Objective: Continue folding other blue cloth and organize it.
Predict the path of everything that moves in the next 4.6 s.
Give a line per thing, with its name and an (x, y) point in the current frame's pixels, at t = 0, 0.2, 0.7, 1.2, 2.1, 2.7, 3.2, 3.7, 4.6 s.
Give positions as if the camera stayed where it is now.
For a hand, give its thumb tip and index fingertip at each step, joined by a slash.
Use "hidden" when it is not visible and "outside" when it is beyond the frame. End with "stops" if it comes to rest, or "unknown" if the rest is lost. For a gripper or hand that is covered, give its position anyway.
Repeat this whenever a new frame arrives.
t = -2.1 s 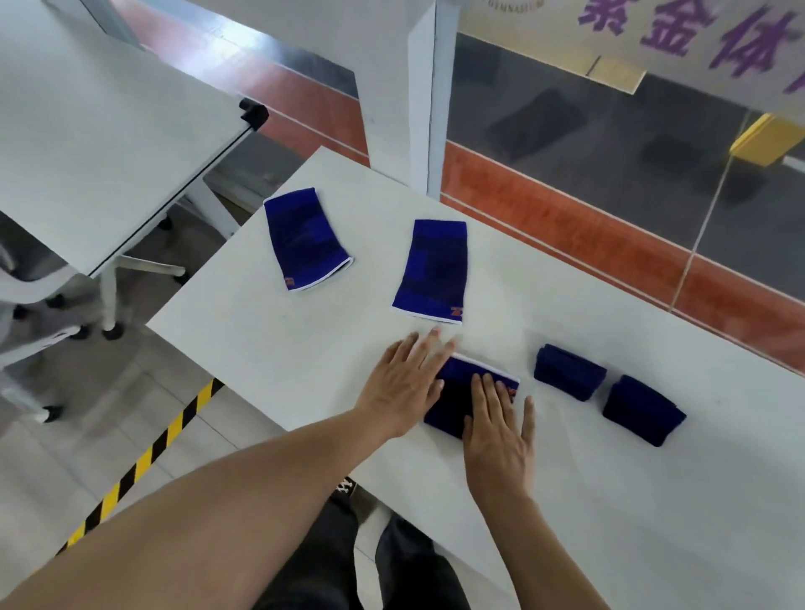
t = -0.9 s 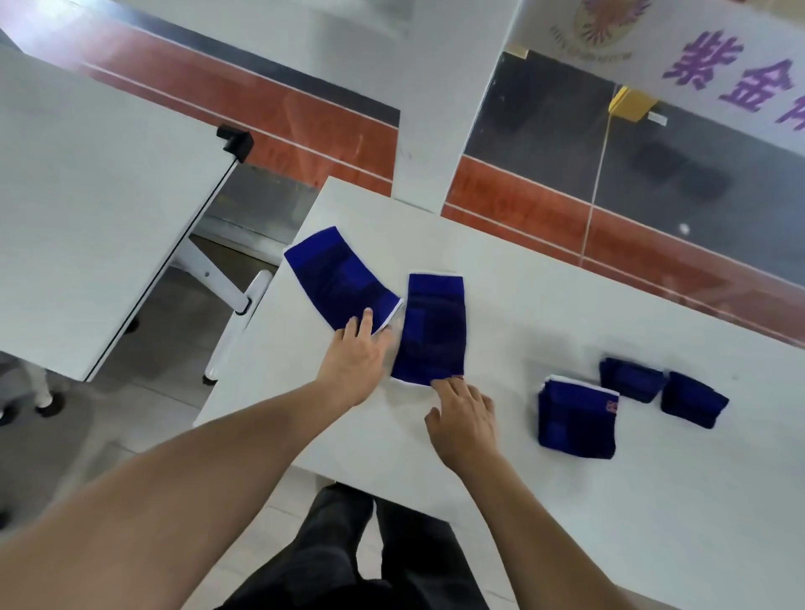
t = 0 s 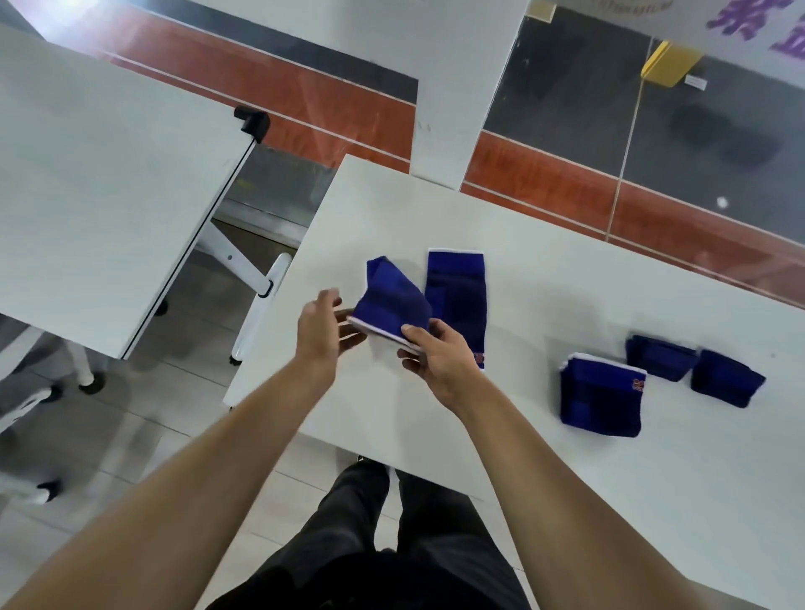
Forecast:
blue sleeve with white trim: (390, 302) (386, 341) (458, 301) (465, 302) (463, 307) (461, 310) (461, 313) (454, 321) (444, 339)
blue sleeve with white trim: (458, 302) (458, 302) (458, 302) hidden hidden hidden hidden hidden (440, 330)
left hand: (344, 294)/(359, 307) (372, 281)/(383, 299) (439, 265)/(440, 250) (447, 258)/(440, 251) (440, 256)/(436, 248) (437, 252)/(439, 248) (433, 253)/(433, 249) (424, 346)/(414, 335) (400, 363)/(413, 354)
right hand: (400, 333)/(403, 331) (402, 369)/(407, 353) (481, 355)/(478, 361) (484, 355)/(482, 365) (493, 355)/(494, 359) (493, 357)/(493, 361) (495, 357)/(496, 361) (488, 362)/(489, 354) (469, 367)/(462, 363)

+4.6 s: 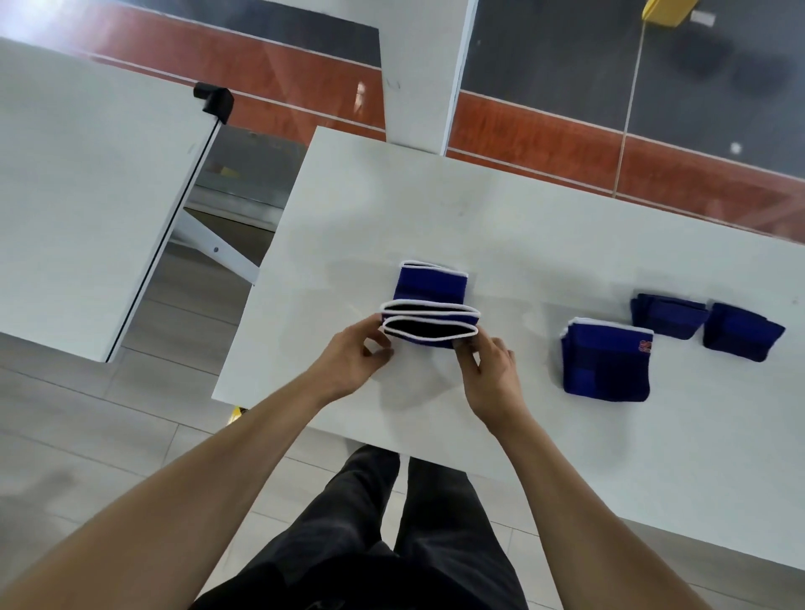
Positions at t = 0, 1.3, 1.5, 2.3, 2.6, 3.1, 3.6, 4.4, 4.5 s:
blue sleeve with white trim: (430, 314) (435, 330) (440, 334) (510, 343) (528, 338) stops
blue sleeve with white trim: (430, 306) (435, 327) (440, 331) (510, 343) (528, 338) (532, 339) (532, 339) hidden hidden
folded blue sleeves with white trim: (606, 361) (606, 361) (606, 361) (609, 359) (600, 357) (605, 364) (625, 373) (530, 335) (528, 335)
left hand: (388, 344)/(400, 333) (407, 309)/(393, 309) (428, 340)/(435, 314) (494, 358)/(511, 321) (513, 355)/(522, 316) (587, 391)/(574, 381) (594, 387)/(589, 388) (501, 326)/(488, 331) (497, 324)/(487, 320)
right hand: (461, 342)/(453, 338) (473, 325)/(464, 354) (474, 326)/(475, 343) (533, 374)/(533, 338) (613, 372)/(635, 358) (634, 386)/(657, 370) (662, 379)/(648, 395) (572, 327)/(561, 346) (568, 326)/(556, 344)

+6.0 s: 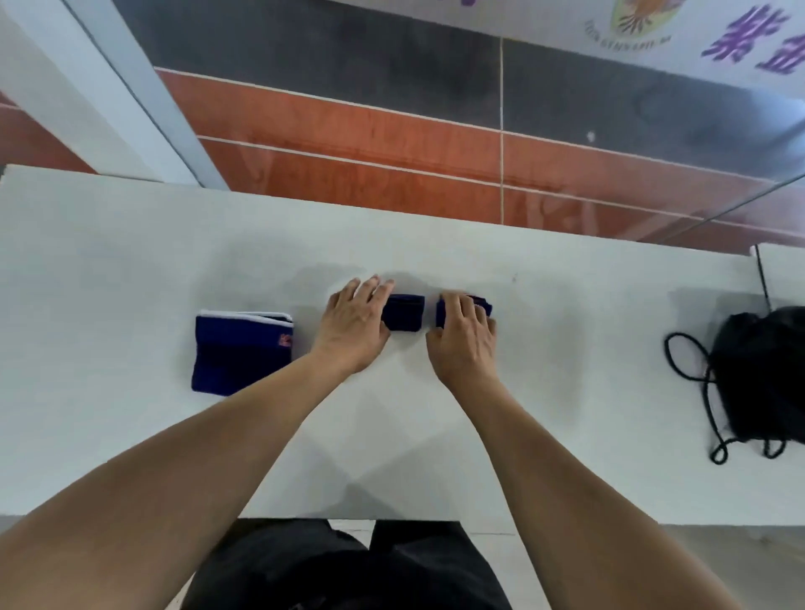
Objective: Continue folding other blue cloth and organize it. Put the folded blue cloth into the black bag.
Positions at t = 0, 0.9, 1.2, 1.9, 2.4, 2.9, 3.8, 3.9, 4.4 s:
small folded navy cloth: (400, 312) (461, 364) (539, 391) outside outside outside outside outside hidden
small folded navy cloth: (464, 309) (499, 363) (573, 398) outside outside outside hidden hidden hidden
left hand: (385, 318)/(388, 276) (451, 370)/(459, 345) (531, 394)/(545, 374) outside outside outside (790, 361)/(777, 347) (794, 363)/(781, 351) outside
right hand: (442, 326)/(449, 292) (505, 362)/(519, 353) (597, 407)/(610, 392) outside outside outside outside/(788, 391) (800, 403)/(781, 386) outside

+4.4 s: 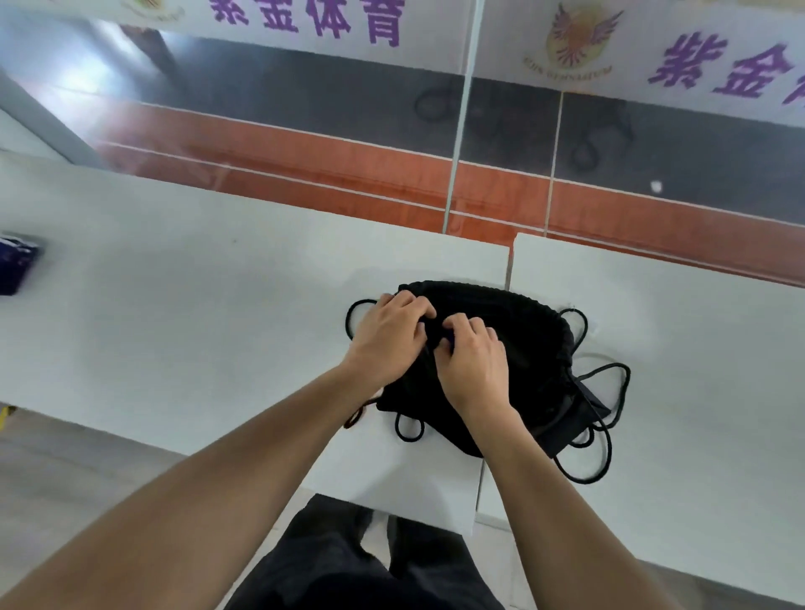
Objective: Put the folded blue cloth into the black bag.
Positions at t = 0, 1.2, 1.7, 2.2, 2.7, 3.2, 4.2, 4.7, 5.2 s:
blue sleeve with white trim: outside outside outside outside outside (13, 274) (384, 449) (503, 389) (512, 344)
folded blue sleeves with white trim: (13, 264) (13, 264) (5, 266) (35, 273) (16, 271) (58, 278) (376, 453) (498, 392) (520, 342)
left hand: (413, 321)/(424, 311) outside outside outside outside (2, 283)/(27, 278) (349, 443)/(371, 405) (431, 387)/(459, 370) (470, 389)/(477, 363)
right hand: (441, 335)/(443, 321) outside outside outside outside (3, 283)/(31, 282) (393, 475)/(409, 459) (516, 405)/(524, 398) (524, 356)/(520, 347)

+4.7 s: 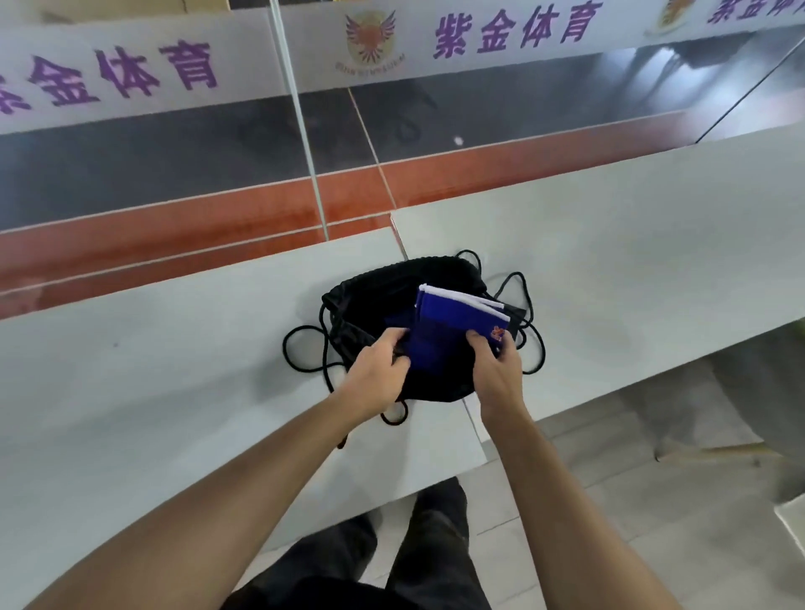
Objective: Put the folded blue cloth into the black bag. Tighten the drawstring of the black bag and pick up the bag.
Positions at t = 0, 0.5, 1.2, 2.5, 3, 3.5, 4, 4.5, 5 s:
blue sleeve with white trim: (455, 330) (439, 298) (446, 317) (451, 321) (456, 326) hidden hidden hidden hidden
folded blue sleeves with white trim: (455, 331) (458, 274) (464, 292) (491, 304) (494, 299) (494, 299) hidden hidden hidden
black drawstring bag: (409, 327) (418, 340) (424, 341) (429, 337) (430, 344) (442, 335) (433, 346) (434, 347) (446, 318)
left hand: (402, 360)/(414, 336) (427, 349)/(420, 328) (396, 353)/(396, 340) (430, 381)/(425, 374) (377, 325)/(343, 303) (355, 302)/(337, 327) (244, 338)/(248, 367) (364, 309)/(358, 353) (242, 249)/(248, 293)
right hand: (472, 334)/(473, 325) (454, 300)/(447, 295) (464, 309)/(474, 296) (481, 311)/(484, 284) (509, 303)/(520, 314) (581, 257)/(577, 295) (592, 264)/(592, 281) (508, 275)/(522, 305) (615, 190)/(603, 229)

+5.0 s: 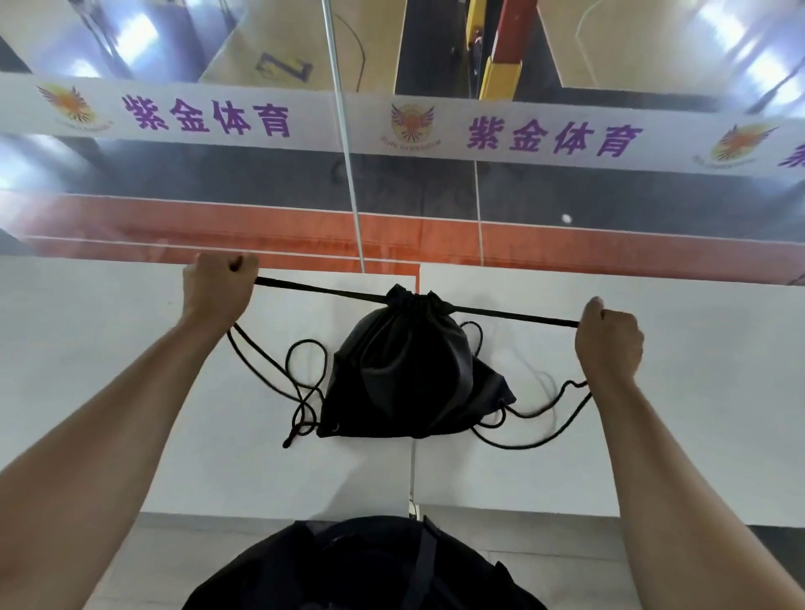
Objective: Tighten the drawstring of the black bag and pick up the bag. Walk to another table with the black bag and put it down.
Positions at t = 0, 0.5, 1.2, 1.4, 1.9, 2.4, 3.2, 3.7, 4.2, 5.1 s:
black drawstring bag: (410, 370) (408, 361) (399, 382) (401, 387) (456, 541) outside hidden hidden hidden hidden
left hand: (242, 256)/(231, 290) (371, 286)/(368, 277) (373, 340)/(387, 340) (384, 331)/(399, 333) (445, 507)/(467, 505) outside unknown
right hand: (604, 302)/(587, 336) (513, 309)/(516, 311) (447, 365)/(441, 349) (463, 373)/(456, 368) outside/(570, 600) unknown

